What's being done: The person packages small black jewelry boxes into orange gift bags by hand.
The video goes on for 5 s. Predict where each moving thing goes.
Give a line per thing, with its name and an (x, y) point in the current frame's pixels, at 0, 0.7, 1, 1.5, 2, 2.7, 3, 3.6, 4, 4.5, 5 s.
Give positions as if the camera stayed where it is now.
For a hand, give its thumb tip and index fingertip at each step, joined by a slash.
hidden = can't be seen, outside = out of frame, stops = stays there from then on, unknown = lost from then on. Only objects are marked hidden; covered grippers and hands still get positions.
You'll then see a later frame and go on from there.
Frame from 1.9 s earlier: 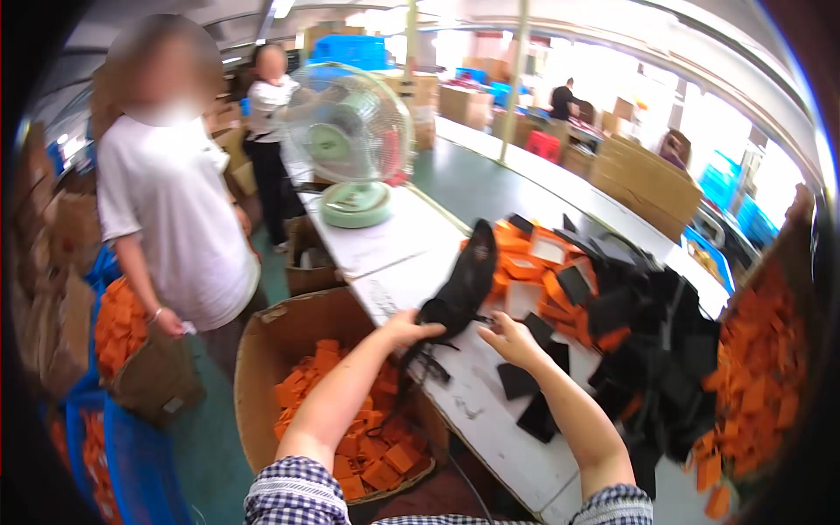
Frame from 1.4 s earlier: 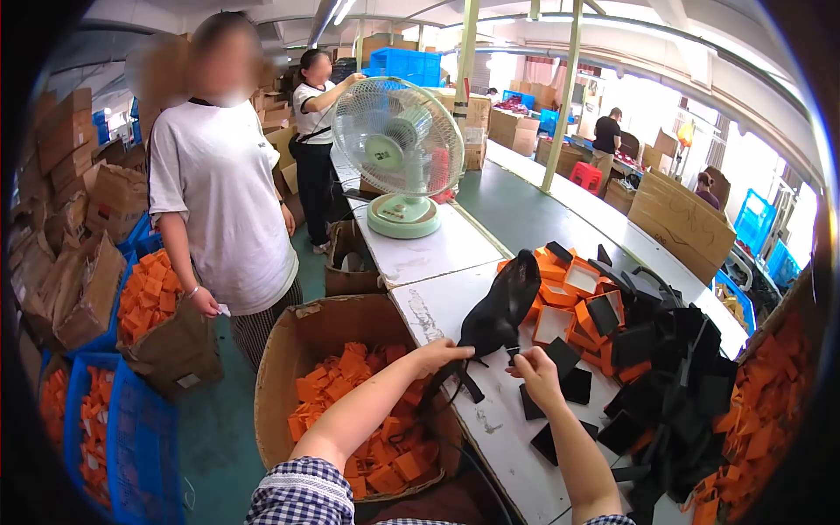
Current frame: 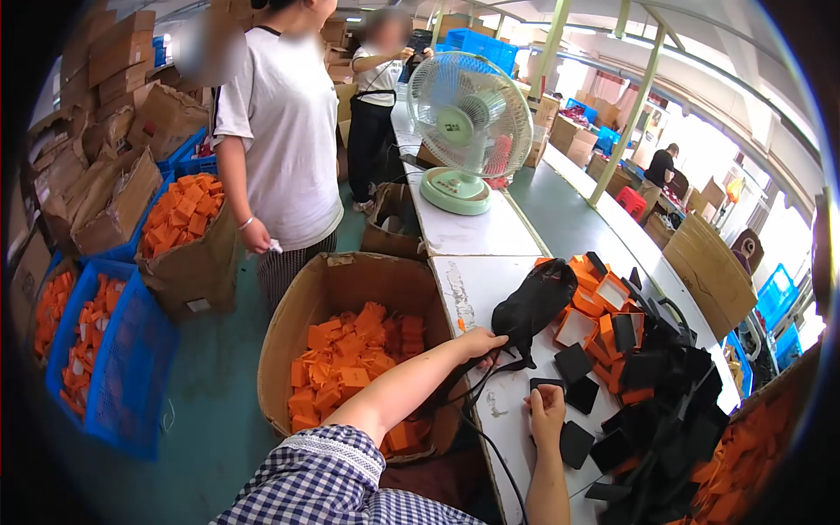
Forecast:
black mesh pouch with straps: (533, 303) (530, 302) (533, 300) (541, 297) (543, 312) (566, 331) (570, 359) (557, 418) (518, 415) (442, 456) (575, 500)
left hand: (508, 336)/(497, 356) (508, 335)/(498, 353) (509, 326)/(499, 347) (505, 318)/(496, 334) (494, 327)/(485, 338) (490, 340)/(487, 349) (495, 381)/(499, 377) (436, 418)/(460, 404) (427, 374)/(439, 364) (381, 333)/(383, 326) (430, 428)/(432, 422)
right hand: (533, 391)/(537, 390) (531, 393)/(536, 391) (529, 394)/(534, 392) (525, 395)/(532, 391) (526, 394)/(533, 389) (530, 392)/(543, 379) (576, 379)/(555, 365) (621, 410)/(588, 378) (570, 405)/(530, 390) (472, 481)/(471, 463) (461, 519)/(473, 501)

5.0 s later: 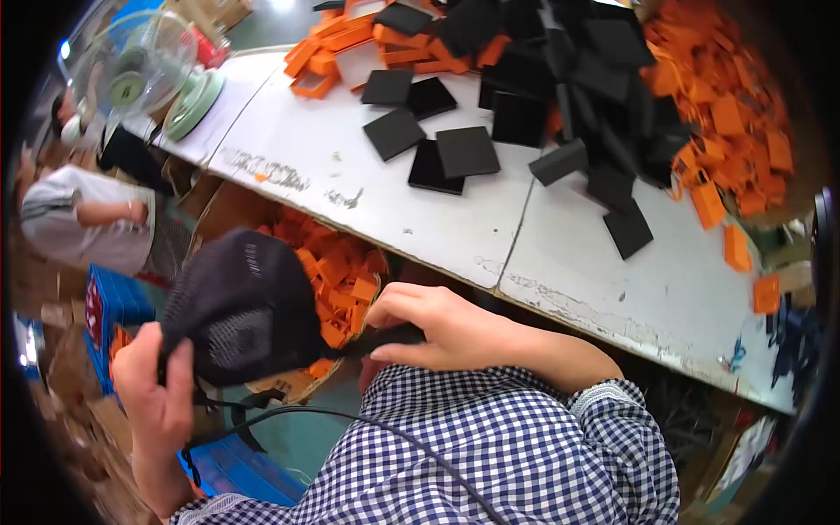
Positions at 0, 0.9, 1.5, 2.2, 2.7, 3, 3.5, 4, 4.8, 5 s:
black mesh pouch with straps: (245, 308) outside (640, 440) hidden hidden hidden hidden hidden hidden hidden
orange box tray: (358, 63) (358, 63) (358, 63) (358, 63) (358, 63) (358, 63) (358, 63) (338, 149) (471, 234) (477, 212)
left hand: (180, 337)/(184, 327) (695, 523)/(702, 513) (641, 438)/(642, 432) outside (599, 351)/(611, 345) (327, 138)/(323, 116) (353, 95)/(346, 82) (339, 191)/(321, 188) (469, 216)/(461, 158) (469, 176)/(474, 150)
right hand: (383, 357)/(374, 325) (672, 514)/(697, 506) (643, 449)/(654, 437) (628, 479)/(645, 475) (611, 462)/(620, 433) (757, 458)/(771, 428) (441, 222)/(437, 153) (470, 167)/(463, 113) (525, 163)/(501, 136) (520, 158)/(504, 132)

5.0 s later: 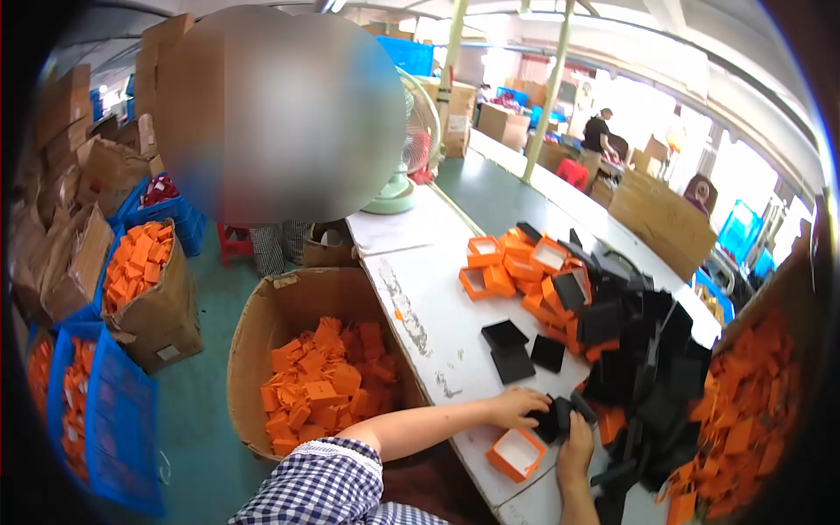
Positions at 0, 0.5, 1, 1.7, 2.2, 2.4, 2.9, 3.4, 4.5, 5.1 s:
orange box tray: (516, 453) (512, 460) (523, 474) (527, 473) (523, 473) (525, 473) (525, 474) (525, 474) (528, 465) (519, 453)
black foam insert: (560, 417) (544, 460) (527, 471) (526, 471) (522, 472) (524, 473) (524, 473) (525, 473) (532, 463) (522, 450)
orange gift bag sleeve with ribbon handles: (681, 508) (681, 508) (681, 508) (681, 508) (681, 508) (681, 508) (681, 508) (681, 508) hidden (563, 500)
left hand: (530, 428)/(545, 412) (506, 476)/(532, 425) (507, 490)/(528, 445) (503, 491)/(526, 449) (504, 490)/(526, 452) (508, 491)/(527, 451) (508, 493)/(533, 453) (504, 492)/(542, 454) (495, 466)/(525, 462) (483, 478)/(510, 453)
right hand: (569, 435)/(573, 413) (560, 450)/(563, 441) (530, 465)/(549, 444) (508, 492)/(523, 475) (507, 490)/(522, 468) (533, 479)/(549, 461) (536, 478)/(548, 464) (536, 480)/(546, 466) (679, 513)/(703, 505) (579, 502)/(575, 487)

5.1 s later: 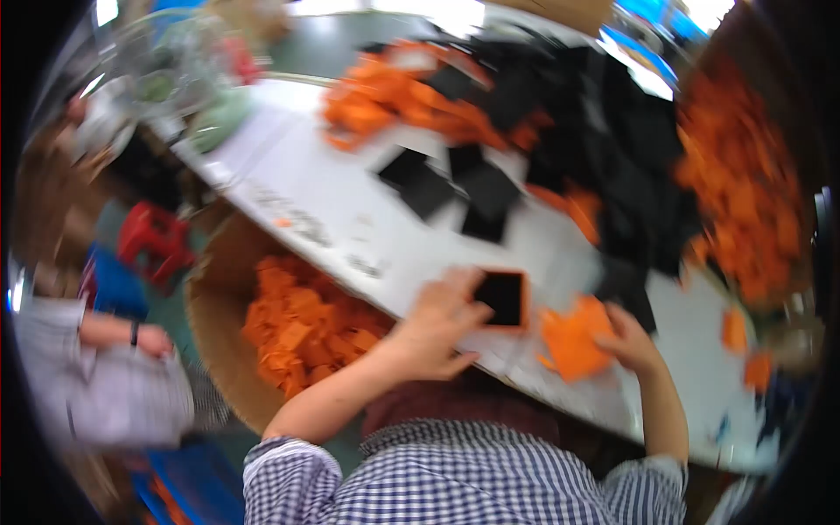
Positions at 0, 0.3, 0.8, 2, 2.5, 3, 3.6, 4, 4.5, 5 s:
orange box tray: (499, 301) (494, 303) (468, 295) (466, 294) (442, 305) (492, 348) hidden hidden hidden hidden
black foam insert: (497, 299) (494, 303) (468, 295) (466, 294) (433, 305) (492, 348) hidden hidden hidden hidden
orange gift bag sleeve with ribbon handles: (579, 339) (590, 331) (612, 354) (574, 346) (580, 344) (564, 350) hidden hidden hidden hidden
orange box tray: (344, 134) (344, 134) (344, 134) (344, 134) (344, 134) (344, 134) (344, 134) (349, 138) (492, 317) (534, 318)
black foam insert: hidden hidden hidden hidden hidden hidden hidden hidden (618, 254) (584, 277)
left hand: (473, 354)/(484, 311) (477, 340)/(474, 302) (467, 322)/(466, 291) (458, 329)/(458, 274) (444, 351)/(428, 299) (485, 394)/(499, 320) (348, 310)/(313, 221) (361, 159)/(339, 139) (464, 344)/(481, 282) (513, 352)/(528, 270)
right hand: (600, 334)/(587, 310) (586, 333)/(594, 310) (589, 365)/(582, 331) (564, 383)/(588, 360) (563, 389)/(595, 361) (549, 399)/(585, 365) (582, 320)/(614, 260) (594, 296)/(606, 250) (622, 252)/(631, 238) (579, 265)/(586, 250)

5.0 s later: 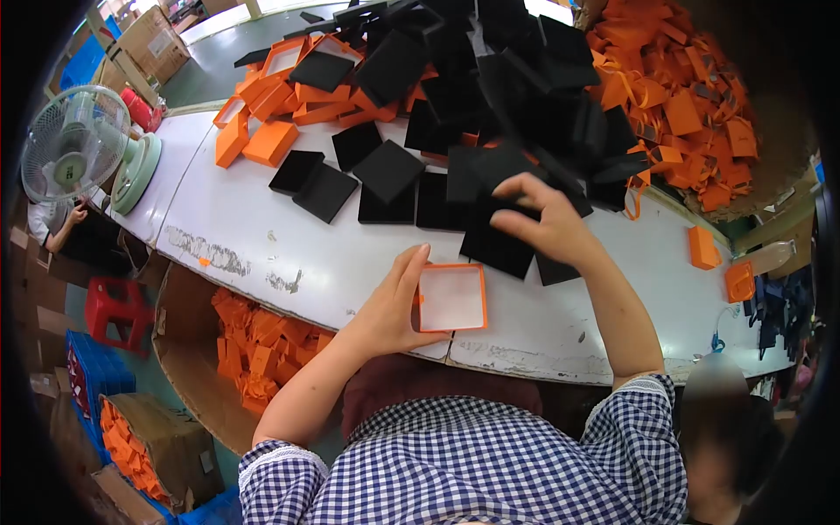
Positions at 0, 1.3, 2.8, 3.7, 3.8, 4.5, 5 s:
orange box tray: (453, 298) (468, 315) (352, 300) (381, 333) (391, 343) (383, 365) hidden
black foam insert: (499, 240) (449, 312) (353, 299) (389, 332) (399, 342) hidden hidden
orange gift bag sleeve with ribbon handles: (703, 247) (694, 241) (478, 307) (484, 309) (486, 313) (406, 361) hidden
left hand: (445, 336)/(432, 248) (450, 348)/(470, 321) (360, 327)/(348, 277) (386, 377)/(341, 270) (397, 386)/(360, 275) (422, 415)/(360, 316) (274, 258)/(234, 212)
right hand: (488, 228)/(496, 208) (709, 258)/(692, 249) (473, 336)/(471, 291) (500, 350)/(517, 314) (502, 356)/(519, 315) (429, 393)/(441, 348) (437, 253)/(435, 211)

